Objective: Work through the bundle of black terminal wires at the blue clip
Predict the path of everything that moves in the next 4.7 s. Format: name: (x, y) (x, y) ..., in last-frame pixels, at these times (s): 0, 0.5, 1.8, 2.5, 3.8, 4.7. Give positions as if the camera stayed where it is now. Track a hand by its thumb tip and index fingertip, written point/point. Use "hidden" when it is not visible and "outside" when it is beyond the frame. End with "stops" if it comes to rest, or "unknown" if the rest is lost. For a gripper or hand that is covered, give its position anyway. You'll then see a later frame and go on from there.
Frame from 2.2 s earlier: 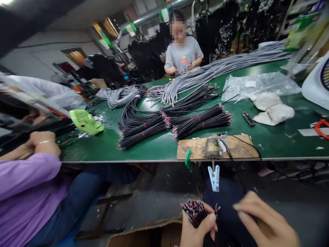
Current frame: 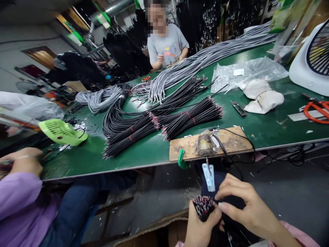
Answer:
bundle of black wires with red and white tips: (204, 207) (203, 211) (197, 219) (191, 200) (189, 211) (200, 213)
left hand: (218, 207)/(208, 204) (219, 211)/(206, 206) (215, 215)/(218, 219) (206, 194)/(208, 199) (209, 201)/(209, 205) (215, 211)/(209, 217)
right hand: (216, 207)/(216, 208) (219, 196)/(221, 206) (217, 195)/(216, 203) (215, 163)/(204, 177) (202, 169)/(211, 180) (214, 198)/(214, 204)

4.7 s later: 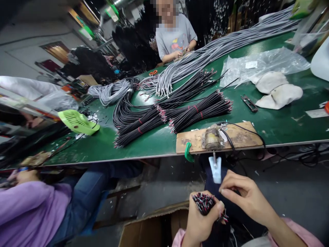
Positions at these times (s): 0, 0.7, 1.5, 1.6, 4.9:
bundle of black wires with red and white tips: (205, 204) (200, 212) (203, 214) (202, 214) (205, 213)
left hand: (220, 203)/(213, 208) (216, 209)/(211, 211) (220, 211)/(218, 217) (220, 210)/(217, 216) (223, 214)/(217, 208)
right hand: (220, 191)/(220, 196) (221, 201)/(224, 214) (222, 202)/(221, 209) (222, 202)/(221, 210) (227, 179)/(225, 182)

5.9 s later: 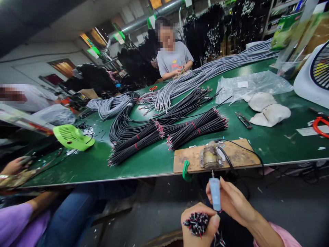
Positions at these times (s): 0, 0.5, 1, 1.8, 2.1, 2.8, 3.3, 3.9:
bundle of black wires with red and white tips: (198, 224) (208, 234) (207, 240) (207, 240) (204, 241) (198, 223) (207, 229) (204, 234)
left hand: (216, 215)/(218, 221) (224, 232)/(215, 238) (222, 234)/(217, 239) (223, 235)/(217, 237) (223, 237)/(219, 241) (215, 215)/(217, 219) (222, 227)/(214, 226) (220, 230)/(212, 230)
right hand: (219, 178)/(208, 193) (222, 223)/(221, 228) (225, 228)/(222, 234) (226, 225)/(223, 232) (221, 222)/(222, 228) (220, 177)/(208, 186) (219, 220)/(218, 225) (222, 214)/(224, 224)

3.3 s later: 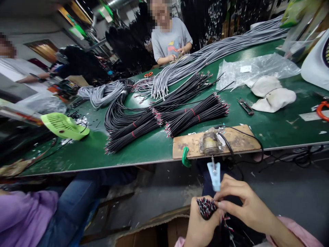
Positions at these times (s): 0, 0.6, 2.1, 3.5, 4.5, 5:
bundle of black wires with red and white tips: (207, 208) (204, 212) (198, 203) (203, 212) (197, 207) (199, 201)
left hand: (220, 207)/(213, 206) (219, 209)/(210, 209) (215, 195)/(215, 200) (220, 209)/(204, 204) (218, 200)/(216, 203) (218, 196)/(213, 206)
right hand: (218, 200)/(218, 205) (221, 195)/(223, 204) (218, 164)/(209, 177) (220, 201)/(219, 208) (219, 168)/(206, 174) (225, 170)/(215, 177)

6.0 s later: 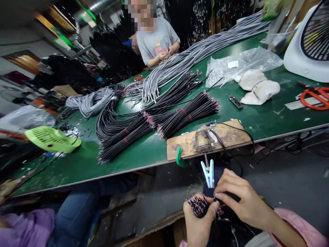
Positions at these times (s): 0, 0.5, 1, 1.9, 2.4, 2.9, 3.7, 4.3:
left hand: (216, 200)/(210, 206) (215, 199)/(207, 202) (216, 202)/(215, 205) (214, 197)/(211, 204) (216, 207)/(206, 205) (215, 208)/(206, 207) (216, 207)/(207, 209) (210, 204)/(202, 204)
right hand: (216, 195)/(216, 201) (214, 195)/(217, 199) (213, 173)/(210, 182) (212, 187)/(214, 189) (215, 194)/(220, 203) (217, 199)/(215, 204) (218, 199)/(218, 207) (217, 195)/(216, 198)

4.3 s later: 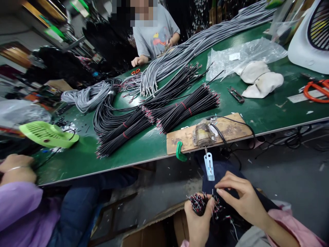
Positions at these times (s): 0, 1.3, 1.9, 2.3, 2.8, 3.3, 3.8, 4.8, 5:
bundle of black wires with red and white tips: (199, 204) (201, 203) (202, 198) (197, 201) (192, 209) (196, 196) (198, 199) (192, 204) (191, 201)
left hand: (210, 196)/(202, 197) (211, 196)/(203, 196) (215, 193)/(205, 194) (215, 199)/(210, 200) (212, 196)/(211, 200) (212, 182)/(213, 188) (212, 190)/(208, 198) (214, 196)/(210, 198) (213, 190)/(209, 192)
right hand: (218, 188)/(216, 191) (215, 192)/(216, 197) (216, 186)/(218, 195) (217, 190)/(217, 197) (213, 161)/(211, 172) (209, 157)/(206, 167) (215, 176)/(216, 181) (212, 161)/(212, 170) (207, 156)/(205, 169)

